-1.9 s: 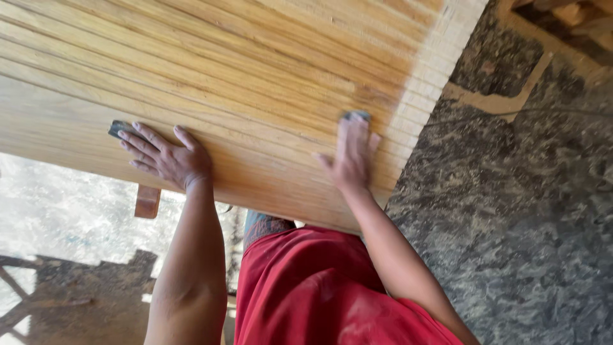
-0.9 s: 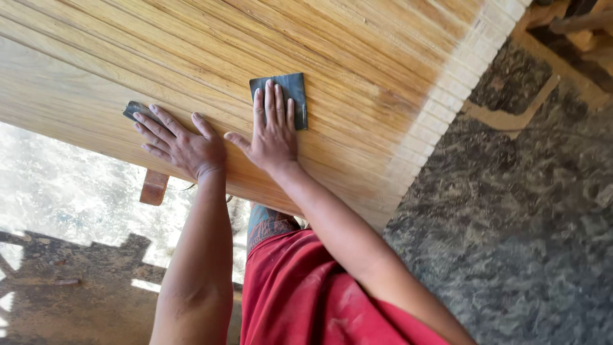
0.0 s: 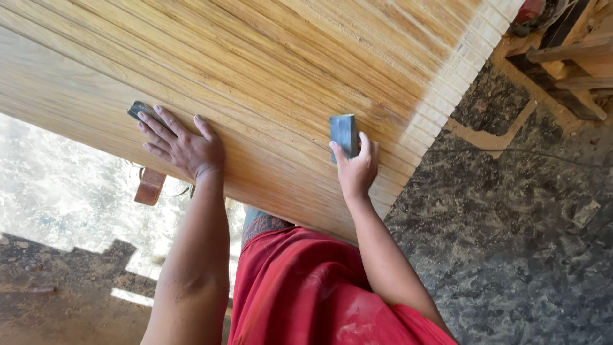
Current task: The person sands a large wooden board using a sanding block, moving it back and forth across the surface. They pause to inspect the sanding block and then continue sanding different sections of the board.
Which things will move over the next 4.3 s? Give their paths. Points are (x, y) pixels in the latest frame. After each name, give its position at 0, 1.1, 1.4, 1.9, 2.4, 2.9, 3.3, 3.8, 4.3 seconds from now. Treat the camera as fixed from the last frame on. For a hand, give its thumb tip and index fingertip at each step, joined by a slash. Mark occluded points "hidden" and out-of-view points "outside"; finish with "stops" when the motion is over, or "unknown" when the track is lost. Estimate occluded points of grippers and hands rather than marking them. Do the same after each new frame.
flat folded dark sandpaper: (343, 137) (361, 144) (356, 145) (344, 165) (378, 210) (385, 231) (377, 221) (371, 215) (371, 217)
left hand: (198, 117)/(153, 109) (195, 116)/(150, 107) (194, 116)/(150, 106) (314, 168)/(307, 156) (365, 222)/(355, 216) (378, 240)/(376, 234) (371, 229)/(373, 220) (366, 225)/(370, 210) (367, 229)/(368, 206)
right hand: (334, 148)/(360, 137) (372, 144)/(373, 137) (364, 146)/(371, 138) (354, 165)/(358, 164) (397, 212)/(396, 208) (399, 226)/(403, 216) (389, 223)/(386, 205) (385, 223)/(385, 211) (381, 223)/(387, 212)

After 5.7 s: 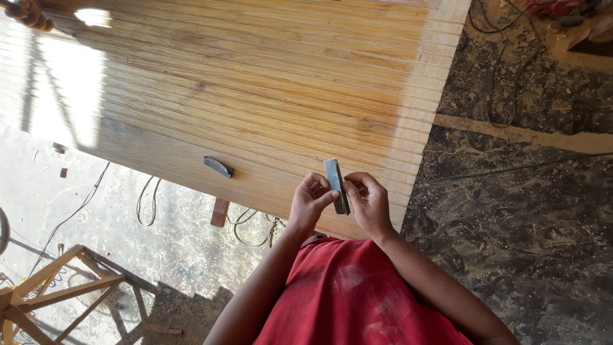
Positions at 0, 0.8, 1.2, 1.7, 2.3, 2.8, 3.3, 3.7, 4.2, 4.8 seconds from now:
left hand: (337, 192)/(330, 184) (334, 191)/(326, 177) (332, 192)/(326, 183) (334, 191)/(333, 170) (337, 194)/(322, 174) (330, 194)/(319, 168) (339, 191)/(325, 174) (331, 191)/(313, 160) (330, 185)/(323, 188) (309, 177)/(315, 185)
right hand: (345, 183)/(344, 181) (347, 187)/(341, 181) (343, 188)/(341, 183) (346, 184)/(345, 170) (335, 193)/(340, 182) (333, 194)/(337, 187) (344, 187)/(348, 186) (349, 187)/(353, 187) (336, 195)/(342, 193) (341, 195)/(348, 176)

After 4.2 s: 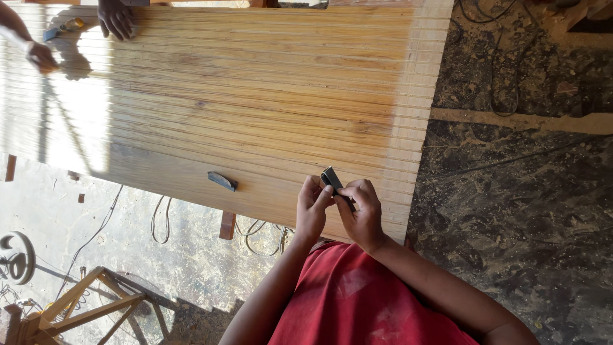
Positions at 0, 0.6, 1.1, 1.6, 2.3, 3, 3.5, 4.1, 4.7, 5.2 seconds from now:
flat folded dark sandpaper: (335, 186) (330, 188) (333, 188) (333, 195) (347, 209) (381, 162) (364, 154) (318, 153) (319, 150) (312, 143)
left hand: (331, 187)/(324, 190) (310, 181)/(316, 188) (315, 183)/(319, 189) (320, 187)/(322, 187) (332, 191)/(331, 194) (277, 197)/(265, 192) (270, 182)/(252, 175) (272, 181)/(255, 173) (274, 179)/(257, 172) (277, 181)/(259, 175)
right hand: (336, 196)/(341, 193) (341, 196)/(347, 176) (341, 198)/(343, 197) (342, 194)/(342, 201) (352, 201)/(356, 208) (365, 176)/(381, 149) (342, 164)/(370, 141) (303, 180)/(319, 151) (307, 175)/(324, 145) (303, 164)/(320, 134)

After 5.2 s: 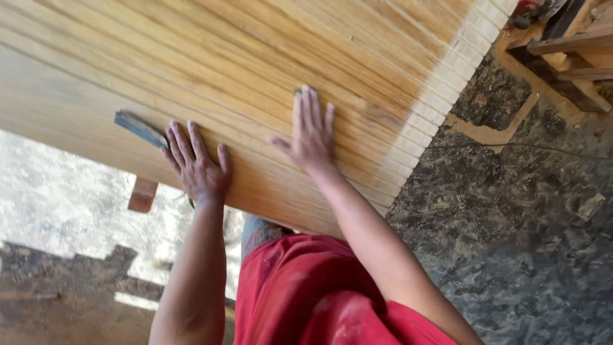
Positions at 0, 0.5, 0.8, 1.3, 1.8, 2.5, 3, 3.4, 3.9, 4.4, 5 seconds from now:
flat folded dark sandpaper: (305, 106) (272, 97) (395, 149) (417, 175) (410, 184) (315, 153) (340, 168) (292, 136) (222, 84) (200, 65) (218, 60)
left hand: (223, 145)/(188, 122) (224, 143)/(192, 119) (227, 141)/(194, 117) (231, 144)/(199, 119) (233, 143)/(200, 120) (226, 144)/(194, 122) (146, 127)/(102, 113) (100, 89)/(50, 71) (109, 93)/(57, 69) (98, 89)/(49, 66) (105, 91)/(58, 70)
right hand: (284, 139)/(316, 94) (253, 130)/(287, 84) (354, 132)/(403, 126) (375, 154)/(424, 149) (364, 174)/(410, 160) (280, 164)/(323, 141) (299, 159)/(344, 146) (255, 150)/(287, 118) (193, 123)/(226, 82) (180, 106)/(212, 60) (191, 96)/(227, 52)

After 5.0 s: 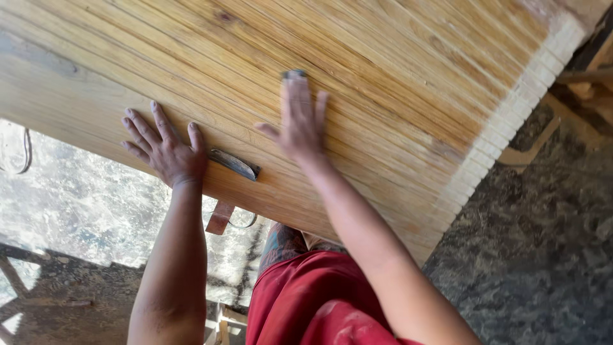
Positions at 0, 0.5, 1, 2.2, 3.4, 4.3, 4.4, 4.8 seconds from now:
flat folded dark sandpaper: (295, 87) (301, 55) (256, 80) (294, 141) (444, 227) (422, 171) (475, 194) (460, 175)
left hand: (189, 118)/(147, 98) (183, 118)/(140, 98) (183, 121)/(141, 98) (175, 120)/(137, 98) (360, 189)/(348, 162) (366, 197)/(355, 166) (369, 196)/(357, 165) (397, 172)/(394, 136)
right hand: (267, 122)/(302, 79) (269, 93)/(312, 53) (229, 119)/(273, 78) (268, 185)/(297, 145) (410, 232)/(442, 208) (392, 194)/(430, 168) (442, 195)/(472, 182) (420, 189)/(464, 170)

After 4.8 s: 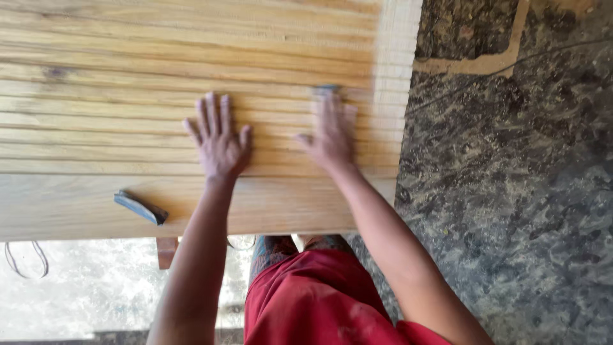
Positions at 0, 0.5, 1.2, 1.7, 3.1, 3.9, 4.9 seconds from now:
flat folded dark sandpaper: (327, 101) (299, 83) (321, 67) (297, 47) (115, 234) (214, 257) (45, 308)
narrow curled dark sandpaper: (140, 207) (140, 207) (140, 207) (140, 207) (140, 207) (159, 173) (297, 211)
left hand: (252, 129)/(224, 99) (236, 129)/(205, 102) (236, 127)/(204, 101) (238, 126)/(206, 100) (217, 180)/(190, 161) (173, 196)/(156, 185) (281, 200)/(287, 201)
right hand: (297, 134)/(326, 94) (288, 124)/(322, 86) (311, 95)/(358, 75) (304, 93)/(352, 71) (259, 185)/(251, 153) (302, 162)/(297, 157) (291, 211)/(298, 202)

